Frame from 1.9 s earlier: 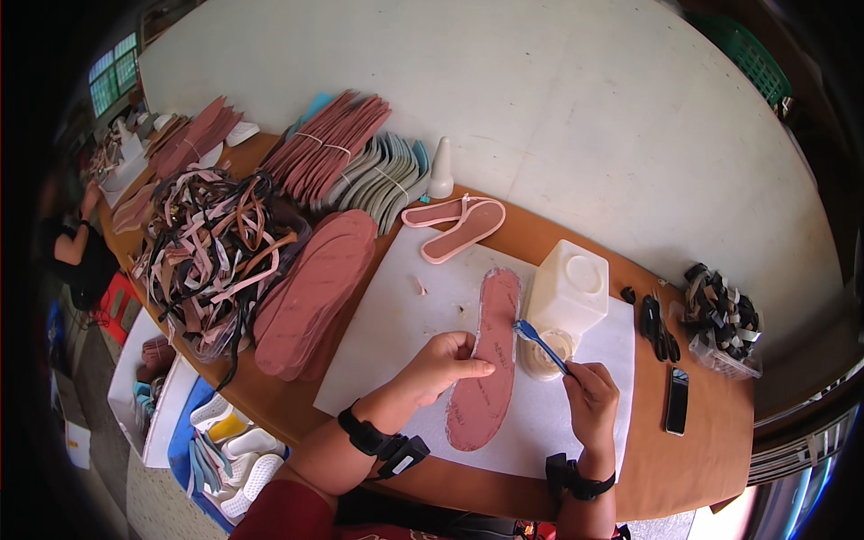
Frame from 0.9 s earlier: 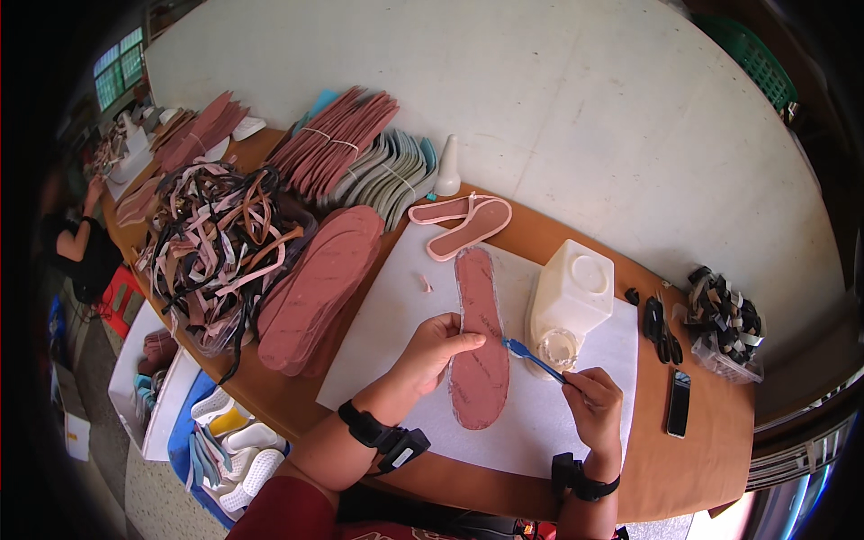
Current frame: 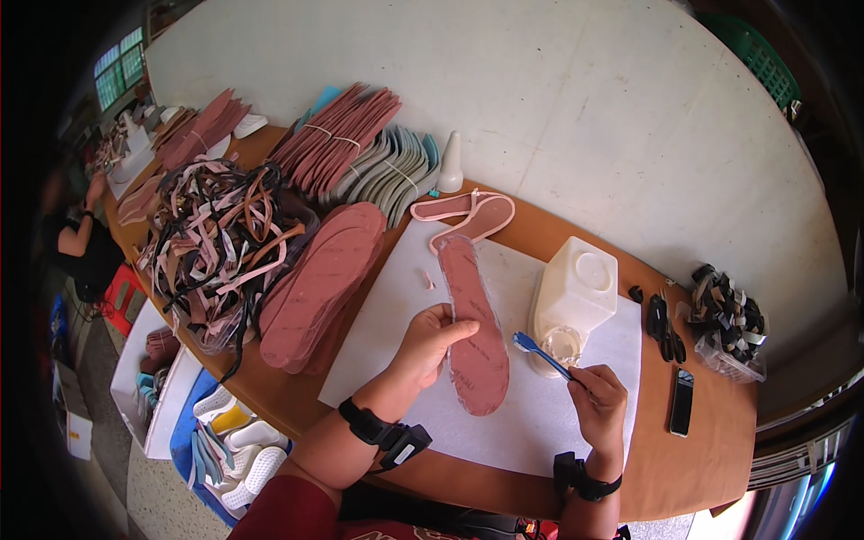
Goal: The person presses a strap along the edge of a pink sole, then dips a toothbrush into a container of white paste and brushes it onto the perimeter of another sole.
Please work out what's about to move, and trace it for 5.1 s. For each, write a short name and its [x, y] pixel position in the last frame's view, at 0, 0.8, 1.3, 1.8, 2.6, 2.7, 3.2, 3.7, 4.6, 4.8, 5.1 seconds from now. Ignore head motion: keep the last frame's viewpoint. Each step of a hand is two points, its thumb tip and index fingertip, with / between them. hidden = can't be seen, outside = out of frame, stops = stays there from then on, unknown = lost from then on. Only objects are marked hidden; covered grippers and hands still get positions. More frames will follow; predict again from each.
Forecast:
pink insole: [474, 325] [460, 313] [454, 309] [447, 302] [453, 304] [447, 299] [442, 294] [449, 298] [475, 319] [484, 323] [493, 318]
blue toothbrush: [548, 359] [539, 362] [544, 358] [541, 359] [540, 352] [540, 353] [527, 378] [544, 380] [557, 356] [575, 345] [608, 353]
left hand: [473, 326]/[475, 318] [460, 308]/[457, 308] [452, 303]/[449, 300] [447, 300]/[447, 292] [460, 316]/[460, 298] [455, 310]/[452, 292] [452, 312]/[449, 291] [457, 315]/[456, 297] [478, 339]/[483, 317] [485, 348]/[490, 325] [491, 352]/[491, 330]
right hand: [571, 385]/[571, 372] [567, 385]/[567, 372] [566, 384]/[567, 371] [566, 384]/[566, 371] [563, 379]/[563, 367] [563, 381]/[564, 368] [557, 395]/[557, 382] [571, 395]/[571, 384] [577, 380]/[579, 367] [564, 380]/[568, 365] [555, 376]/[554, 371]

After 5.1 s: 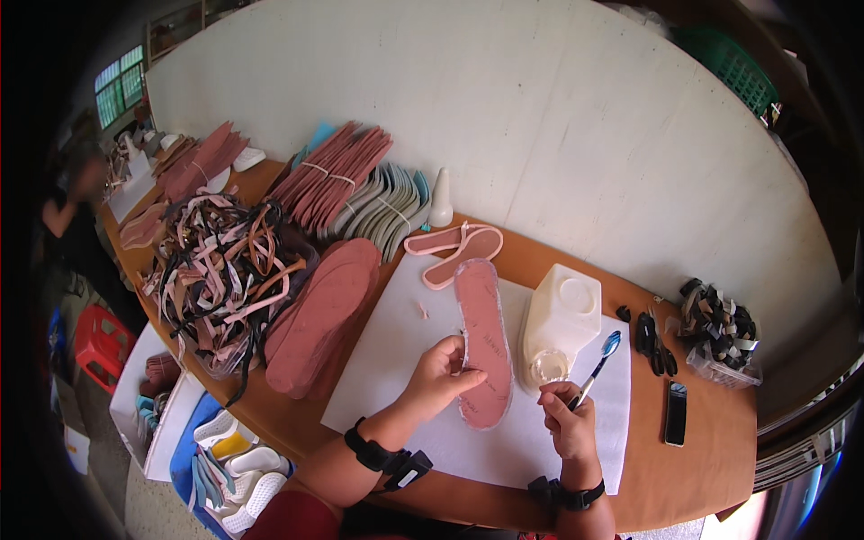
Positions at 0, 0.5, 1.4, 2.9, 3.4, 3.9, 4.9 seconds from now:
pink insole: [485, 344] [514, 414] [486, 394] [486, 394] [491, 404] stops
blue toothbrush: [595, 371] [571, 369] [551, 361] [601, 394] [567, 366] [555, 366] [549, 364]
left hand: [484, 375]/[484, 355] [488, 404]/[501, 395] [494, 390]/[492, 364] [492, 385]/[491, 370] [499, 398]/[500, 381] [500, 401]/[503, 385] [495, 394]/[501, 377]
right hand: [546, 396]/[545, 391] [537, 403]/[542, 391] [569, 399]/[581, 389] [617, 411]/[621, 409] [587, 395]/[591, 383] [574, 391]/[576, 381] [570, 392]/[572, 382]

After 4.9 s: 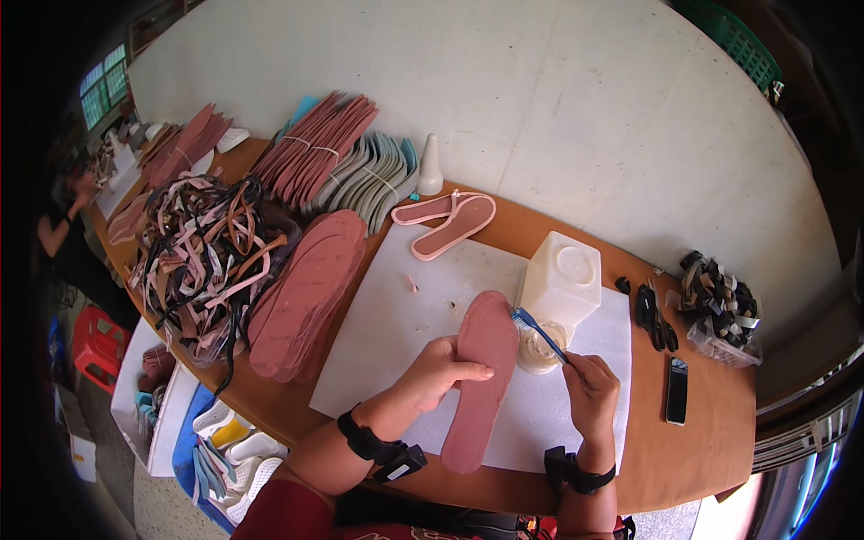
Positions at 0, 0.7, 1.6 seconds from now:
pink insole: [482, 381] [474, 373] [468, 357]
left hand: [488, 371]/[494, 353] [482, 359]/[486, 343] [476, 348]/[478, 333]

